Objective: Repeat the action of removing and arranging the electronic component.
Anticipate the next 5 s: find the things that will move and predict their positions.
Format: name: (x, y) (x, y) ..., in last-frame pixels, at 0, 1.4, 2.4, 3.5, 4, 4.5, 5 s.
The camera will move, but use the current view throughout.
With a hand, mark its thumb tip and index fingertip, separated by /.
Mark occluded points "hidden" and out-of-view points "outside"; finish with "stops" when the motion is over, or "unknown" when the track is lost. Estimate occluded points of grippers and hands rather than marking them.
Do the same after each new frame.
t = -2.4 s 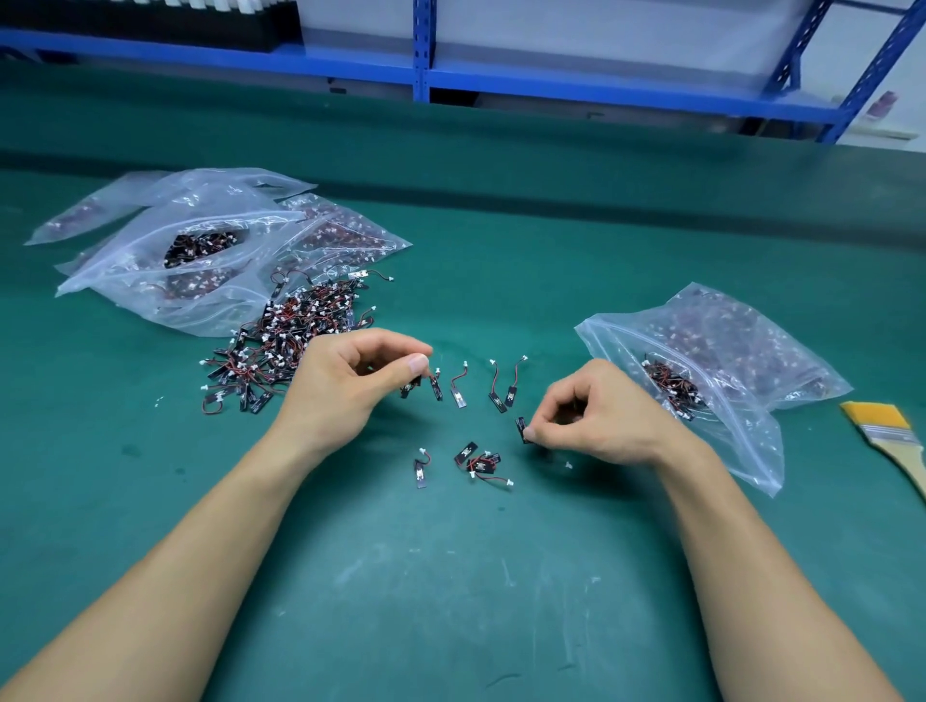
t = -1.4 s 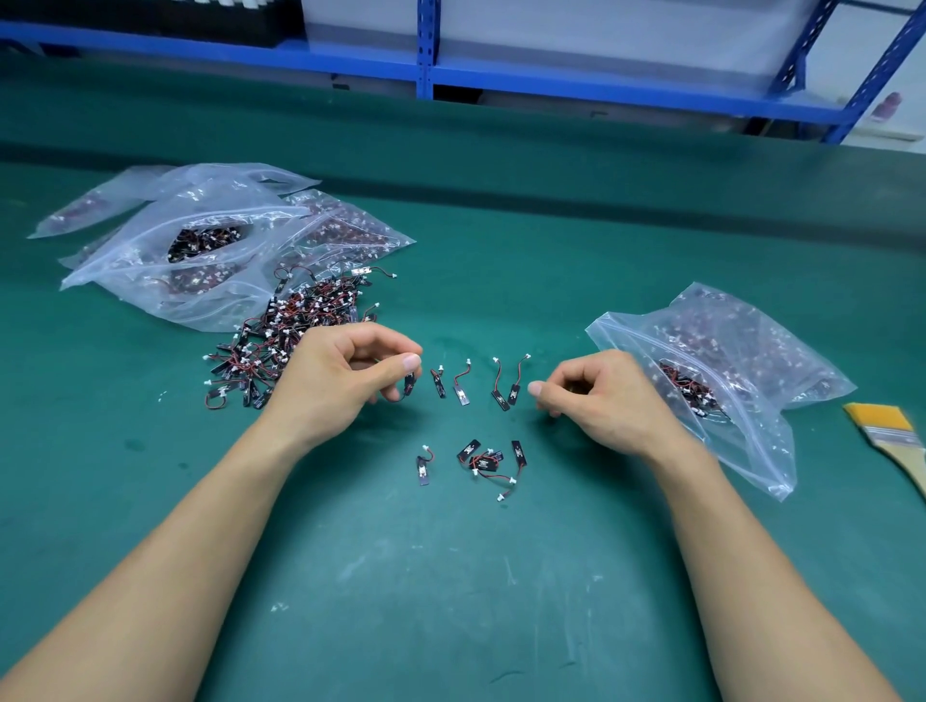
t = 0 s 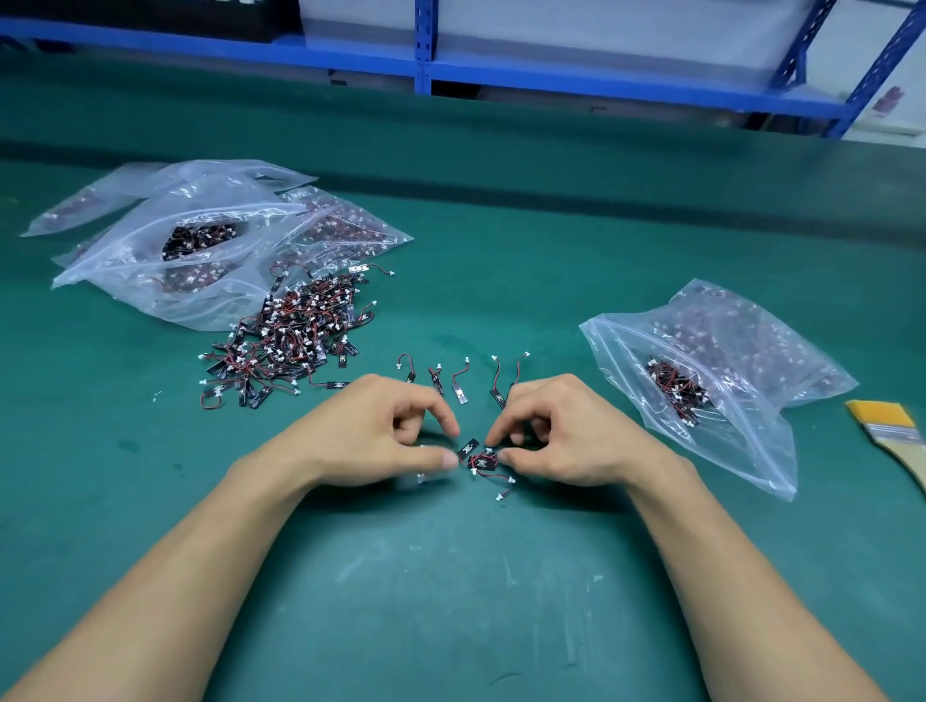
small wired circuit board: (469, 449) (455, 448) (463, 438) (436, 451) (434, 438) stops
small wired circuit board: (483, 463) (475, 461) (470, 449) (477, 413) (462, 458) stops
left hand: (459, 460)/(454, 438) (461, 428)/(448, 432) (467, 410)/(462, 414) (443, 429)/(439, 433) (409, 366)/(409, 362) (373, 348)/(370, 293) (400, 368)/(414, 331)
right hand: (499, 455)/(486, 449) (504, 453)/(502, 456) (455, 472)/(463, 460) (478, 412)/(497, 450) (454, 431)/(508, 458) (510, 362)/(525, 419) (524, 358)/(530, 395)

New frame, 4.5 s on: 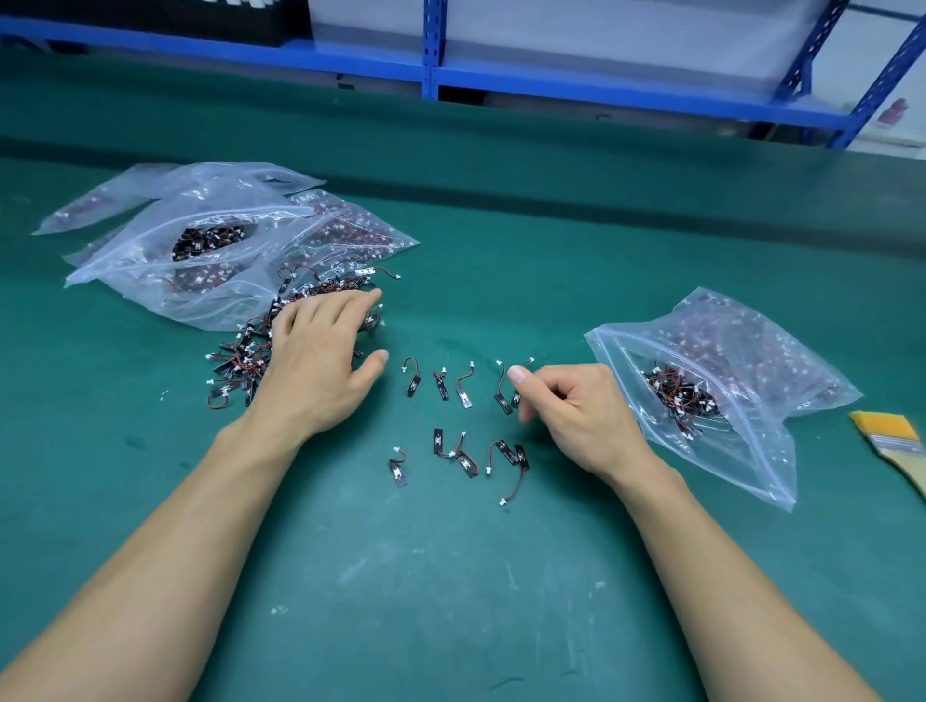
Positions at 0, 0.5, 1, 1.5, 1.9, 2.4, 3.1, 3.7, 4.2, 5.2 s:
left hand: (379, 351)/(377, 296) (405, 371)/(420, 335) (410, 375)/(424, 355) (398, 368)/(422, 355) (386, 362)/(407, 347) (376, 359)/(407, 349) (378, 357)/(407, 343) (380, 357)/(405, 337) (381, 358)/(407, 337) (418, 362)/(424, 355)
right hand: (516, 367)/(529, 424) (528, 364)/(534, 401) (528, 370)/(535, 402) (525, 372)/(533, 402) (525, 372)/(532, 401) (526, 374)/(533, 403) stops

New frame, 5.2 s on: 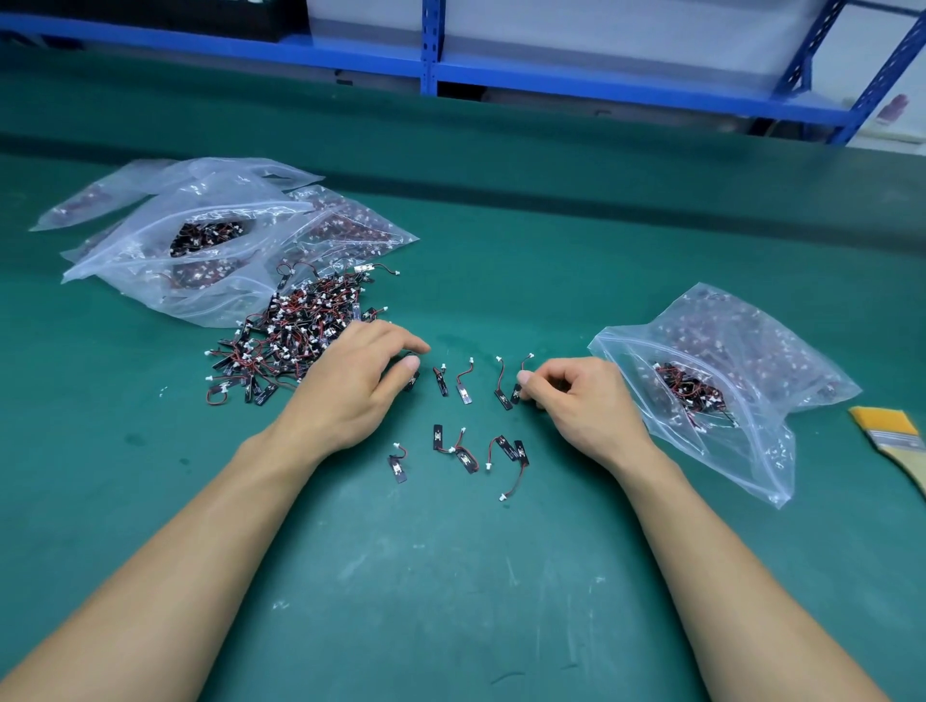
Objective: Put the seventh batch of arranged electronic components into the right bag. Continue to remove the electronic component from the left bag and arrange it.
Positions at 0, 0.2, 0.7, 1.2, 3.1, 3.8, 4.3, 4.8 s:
bunch of wired circuit boards: hidden hidden (512, 401) (475, 413) hidden hidden hidden hidden
clear zip bag of components: (699, 400) (699, 400) (699, 400) (699, 400) (725, 380) (697, 394) stops
left hand: (417, 357)/(424, 351) (455, 414)/(457, 351) (545, 467)/(527, 361) (500, 438)/(480, 358) (710, 335)/(706, 355) (407, 345)/(414, 308) (491, 420)/(506, 379) (461, 414)/(480, 390)
right hand: (523, 371)/(526, 401) (526, 366)/(529, 395) (535, 352)/(531, 379) (536, 358)/(541, 391) (538, 385)/(534, 361) (522, 369)/(536, 396) (523, 369)/(533, 397) (495, 393)/(480, 374)

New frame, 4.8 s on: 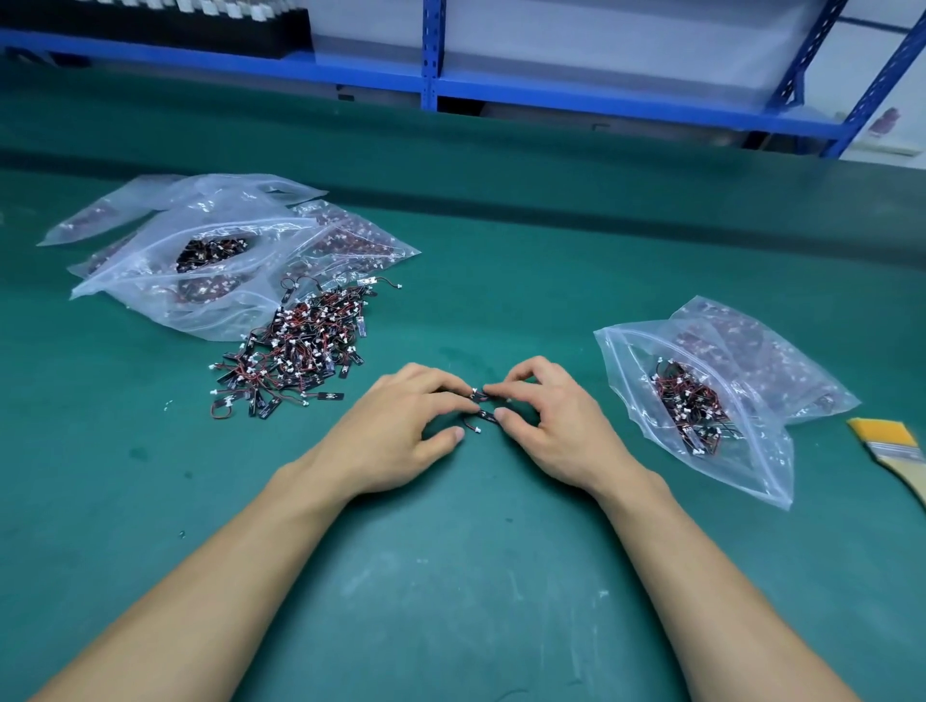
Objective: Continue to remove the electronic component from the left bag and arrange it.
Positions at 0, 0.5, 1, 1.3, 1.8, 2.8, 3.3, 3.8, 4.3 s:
small wired circuit board: (469, 401) (444, 392) (438, 414) (452, 420) stops
small wired circuit board: (488, 417) (488, 417) (492, 395) (485, 402) stops
small wired circuit board: (488, 395) (512, 383) (513, 382) (513, 382) (529, 396) stops
small wired circuit board: hidden hidden hidden hidden hidden hidden (449, 385) (436, 378) (428, 391)
small wired circuit board: hidden hidden hidden hidden hidden hidden (453, 390) (440, 382) (423, 397)
left hand: (464, 427)/(483, 403) (443, 404)/(452, 382) (433, 407)/(440, 406) (437, 414)/(459, 415) (425, 384)/(411, 332) (448, 402)/(417, 346) (410, 394)/(447, 343) (424, 392)/(429, 376) (398, 371)/(396, 376)
right hand: (497, 407)/(482, 387) (514, 398)/(509, 386) (496, 410)/(489, 396) (533, 391)/(517, 371) (521, 399)/(508, 392) (525, 394)/(513, 392) (525, 398)/(510, 392) (524, 403)/(516, 405) (555, 380)/(535, 375)

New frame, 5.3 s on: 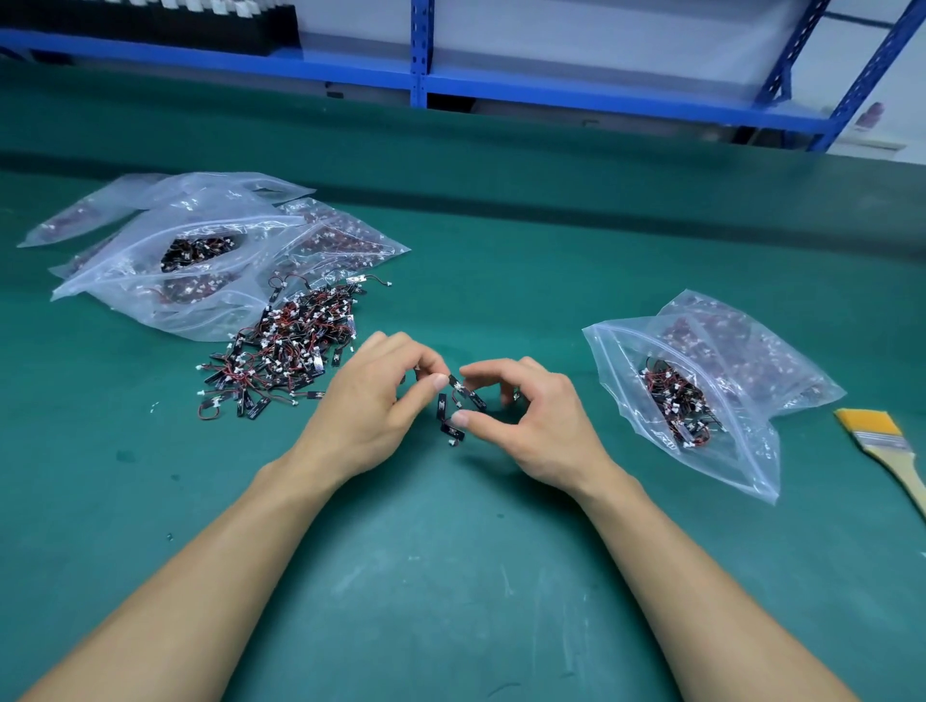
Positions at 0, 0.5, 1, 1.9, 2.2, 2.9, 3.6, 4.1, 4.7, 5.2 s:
small wired circuit board: (476, 400) (476, 400) (476, 400) (476, 400) (476, 400) (476, 400) (482, 420) stops
small wired circuit board: (517, 395) (517, 395) (517, 395) (517, 395) (517, 395) (517, 395) (509, 404) (506, 418) stops
small wired circuit board: (453, 384) (407, 403) (405, 405) (401, 410) (414, 410) hidden hidden (399, 394) stops
small wired circuit board: (453, 431) (453, 431) (455, 430) (557, 382) (550, 400) (551, 401) (542, 406) (536, 409) stops
left hand: (441, 376)/(440, 382) (393, 380)/(404, 387) (462, 411)/(458, 411) (392, 406)/(420, 385) (405, 402)/(426, 383) (422, 395)/(436, 378) (460, 424)/(486, 400) (401, 374)/(425, 359) (381, 370)/(379, 331) (351, 337)/(358, 309)
right hand: (454, 417)/(460, 373) (500, 384)/(491, 377) (509, 380)/(500, 373) (562, 381)/(564, 387) (550, 384)/(568, 404) (566, 389)/(563, 402) (518, 400)/(512, 397) (542, 404)/(525, 390) (547, 359)/(537, 381) (544, 354)/(539, 388)

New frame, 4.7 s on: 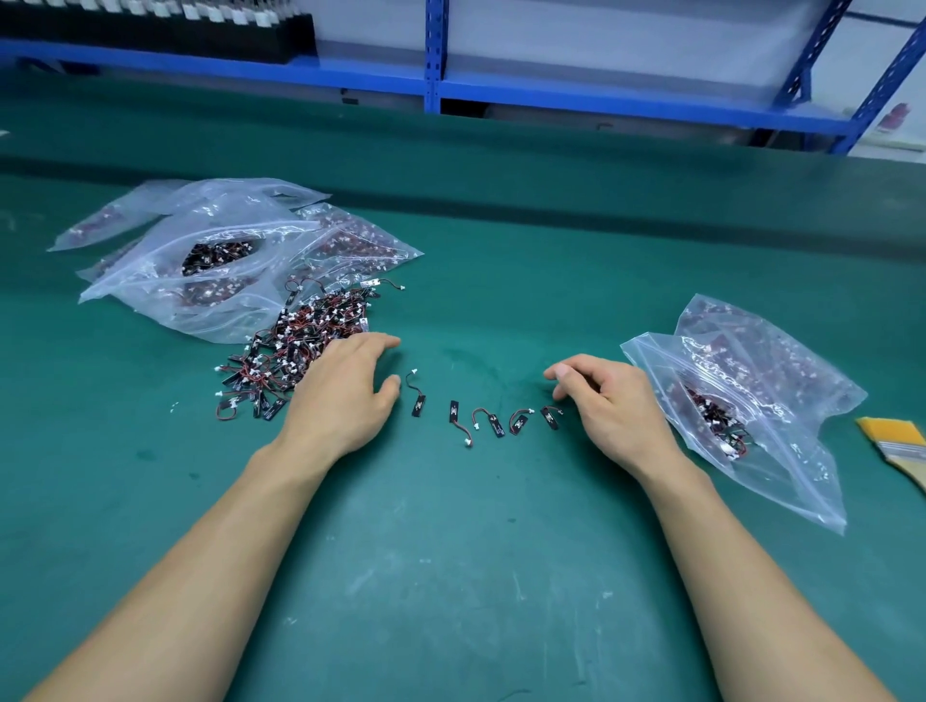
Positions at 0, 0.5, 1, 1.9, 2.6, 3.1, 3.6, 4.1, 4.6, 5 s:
small wired circuit board: hidden hidden hidden (424, 489) (462, 496) stops
small wired circuit board: hidden hidden hidden hidden (445, 445) (457, 431) (489, 413) (528, 511) stops
small wired circuit board: hidden hidden hidden hidden (441, 450) (450, 434) (455, 445) (470, 451) (536, 472) (560, 487)
left hand: (395, 374)/(393, 335) (365, 340)/(372, 313) (363, 301)/(368, 301) (439, 457)/(441, 450) (445, 441)/(452, 429) (450, 426)/(430, 410) (445, 420)/(434, 397) (456, 425)/(443, 400) (455, 431)/(456, 410) (449, 471)/(449, 459)
right hand: (560, 364)/(550, 386) (557, 359)/(551, 393) (553, 359)/(551, 393) (541, 379)/(542, 391) (538, 377)/(536, 388) (476, 432)/(482, 429) (492, 428)/(503, 440) (501, 449)/(531, 463) (517, 459)/(546, 470) (534, 453)/(579, 465)

